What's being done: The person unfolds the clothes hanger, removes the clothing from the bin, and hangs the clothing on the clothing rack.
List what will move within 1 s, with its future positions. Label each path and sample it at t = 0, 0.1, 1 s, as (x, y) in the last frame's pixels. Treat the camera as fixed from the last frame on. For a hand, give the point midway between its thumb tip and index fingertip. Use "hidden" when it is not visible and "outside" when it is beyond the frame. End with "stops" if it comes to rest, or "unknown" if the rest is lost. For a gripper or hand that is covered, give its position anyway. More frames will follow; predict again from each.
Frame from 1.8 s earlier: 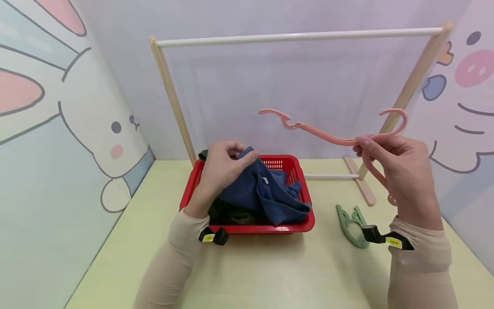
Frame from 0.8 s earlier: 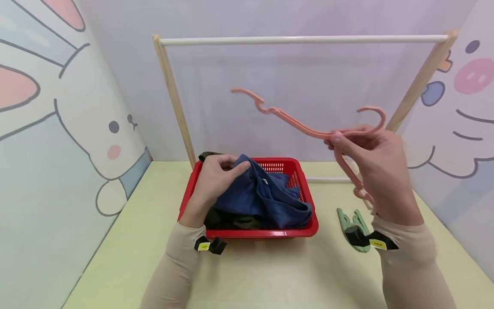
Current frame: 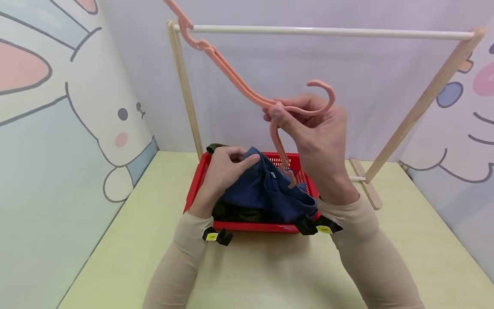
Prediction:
pink folding hanger: (275, 105) (274, 108) (281, 129)
blue T-shirt: (269, 191) (268, 190) (262, 180)
left hand: (257, 159) (256, 158) (242, 140)
right hand: (275, 103) (274, 106) (281, 129)

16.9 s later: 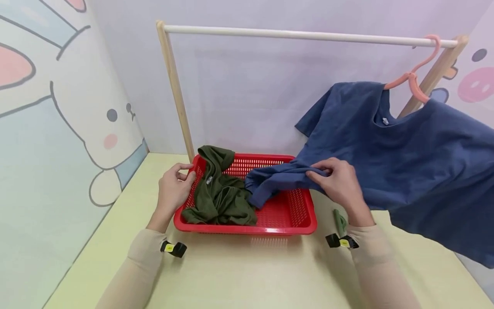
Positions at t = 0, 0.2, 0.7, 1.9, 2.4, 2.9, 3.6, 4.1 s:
blue T-shirt: (384, 158) (388, 151) (386, 145) (383, 148) (383, 148) (381, 152) stops
right hand: (312, 172) (331, 163) (351, 162) (345, 150) (322, 162) (304, 185) (304, 190) (307, 184)

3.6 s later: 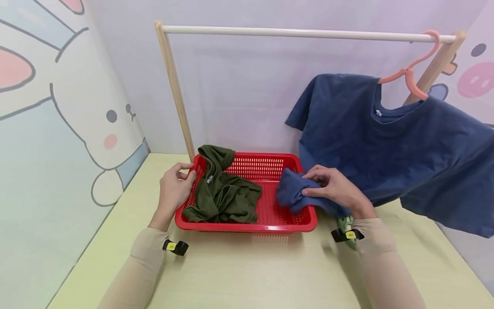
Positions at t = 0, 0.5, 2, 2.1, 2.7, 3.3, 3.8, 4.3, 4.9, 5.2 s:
right hand: (304, 188) (307, 182) (354, 148) (354, 147) (385, 141) (387, 184) (371, 206) (360, 215) (352, 227) (353, 227)

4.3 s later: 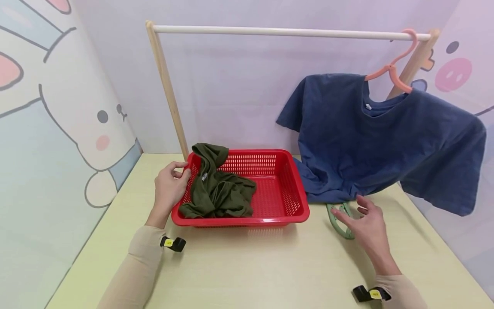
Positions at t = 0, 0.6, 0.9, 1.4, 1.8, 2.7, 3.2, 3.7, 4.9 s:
green folding hanger: (341, 219) (340, 215) (340, 216) (340, 216) (342, 215) (355, 154) (339, 131) (336, 133) (319, 137)
left hand: (185, 167) (186, 167) (186, 167) (186, 167) (185, 167) (186, 168) (186, 168) (186, 168) (202, 150)
right hand: (349, 205) (343, 217) (344, 218) (344, 219) (349, 217) (360, 154) (342, 130) (338, 131) (320, 136)

